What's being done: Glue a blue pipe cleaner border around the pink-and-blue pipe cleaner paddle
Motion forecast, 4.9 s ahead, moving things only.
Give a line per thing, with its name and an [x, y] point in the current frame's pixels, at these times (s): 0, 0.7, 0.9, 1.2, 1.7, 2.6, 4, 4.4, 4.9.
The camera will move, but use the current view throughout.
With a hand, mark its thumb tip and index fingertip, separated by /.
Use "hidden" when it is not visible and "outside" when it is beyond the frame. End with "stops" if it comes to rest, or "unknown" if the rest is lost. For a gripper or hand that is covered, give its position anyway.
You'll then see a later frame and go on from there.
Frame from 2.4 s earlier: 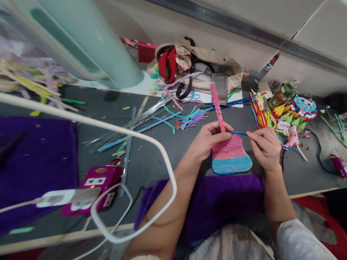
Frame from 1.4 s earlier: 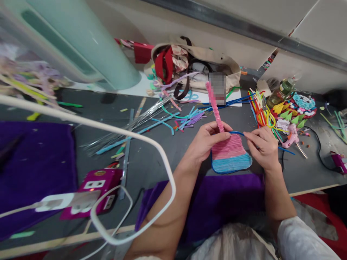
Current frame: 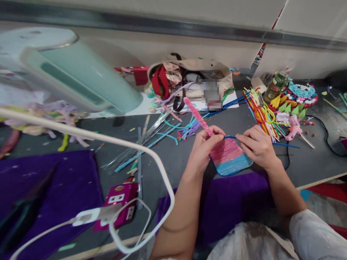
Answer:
right hand: [241, 140]/[231, 139] [238, 141]/[231, 141] [238, 141]/[231, 140] [237, 141]/[230, 138] [236, 143]/[227, 141] [233, 142]/[225, 142] [232, 140]/[225, 141] stops

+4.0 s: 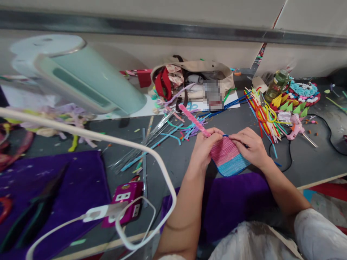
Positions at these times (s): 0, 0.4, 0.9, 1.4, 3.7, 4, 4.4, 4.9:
left hand: [223, 137]/[223, 138] [223, 137]/[223, 138] [220, 136]/[220, 136] [218, 133]/[218, 132] [223, 133]/[221, 133] stops

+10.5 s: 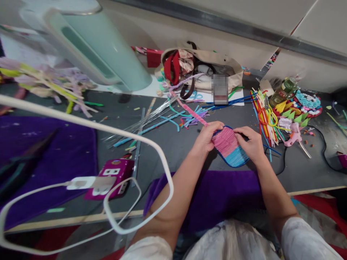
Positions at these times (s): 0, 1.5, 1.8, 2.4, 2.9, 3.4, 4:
pink-and-blue pipe cleaner paddle: [228, 144] [233, 149] [233, 149] [233, 150] [236, 149] [240, 148] [242, 148]
dark blue pipe cleaner: [228, 126] [228, 134] [229, 134] [229, 135] [233, 136] [238, 136] [242, 134]
left hand: [222, 128]/[222, 127] [224, 135]/[227, 136] [223, 136]/[225, 137] [224, 137]/[225, 139] [228, 140]/[230, 139] [230, 142]/[235, 139] [233, 145]/[235, 141]
right hand: [236, 133]/[231, 134] [233, 135]/[227, 135] [233, 136]/[227, 134] [233, 137]/[228, 137] [239, 136]/[234, 137] [244, 134]/[237, 136] [247, 131]/[242, 135]

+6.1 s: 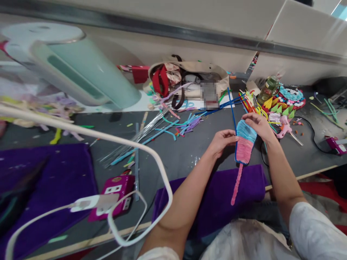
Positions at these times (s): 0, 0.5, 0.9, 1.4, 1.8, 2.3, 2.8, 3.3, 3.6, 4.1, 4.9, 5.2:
pink-and-blue pipe cleaner paddle: [245, 145] [246, 146] [245, 146] [244, 149] [243, 149] [244, 149] [239, 140] [223, 123] [225, 122] [226, 121] stops
dark blue pipe cleaner: [234, 120] [235, 119] [234, 120] [237, 122] [235, 121] [232, 120] [223, 118] [197, 112] [198, 110] [201, 108] [205, 111] [204, 113]
left hand: [241, 139]/[237, 136] [241, 139]/[238, 136] [240, 140]/[238, 135] [240, 141]/[238, 136] [239, 137]/[236, 136] [241, 137]/[234, 138] [233, 130]/[226, 133] [214, 117]/[208, 125] [218, 117]/[212, 126] [218, 118]/[208, 119] [226, 127]/[214, 125] [223, 125]/[214, 125]
right hand: [244, 121]/[242, 118] [240, 123]/[239, 122] [240, 124]/[236, 119] [240, 127]/[231, 128] [237, 129]/[229, 129] [238, 127]/[229, 125] [248, 119]/[246, 111] [224, 133]/[234, 114] [221, 136]/[234, 114] [223, 134]/[234, 114] [224, 134]/[232, 117] [225, 135]/[230, 119]

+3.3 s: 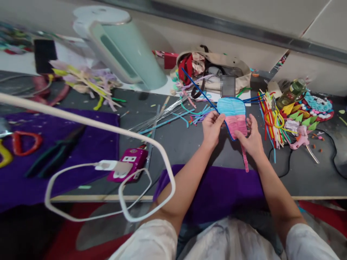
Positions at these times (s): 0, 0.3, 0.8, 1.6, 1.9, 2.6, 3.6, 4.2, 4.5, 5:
pink-and-blue pipe cleaner paddle: [235, 121] [237, 121] [238, 120] [239, 119] [239, 118] [236, 121] [243, 126] stops
dark blue pipe cleaner: [212, 105] [213, 104] [216, 102] [219, 105] [219, 107] [216, 108] [226, 107] [225, 110] [224, 109] [222, 109]
left hand: [227, 113]/[220, 120] [231, 114]/[223, 122] [231, 115]/[221, 114] [237, 126]/[225, 121] [235, 123]/[225, 121] [228, 123]/[225, 118] [236, 125]/[227, 123] [235, 125]/[228, 124] stops
right hand: [234, 132]/[249, 114] [230, 133]/[249, 114] [233, 132]/[248, 114] [234, 132]/[246, 117] [234, 134]/[243, 118] [248, 127]/[254, 117] [255, 126]/[256, 115] stops

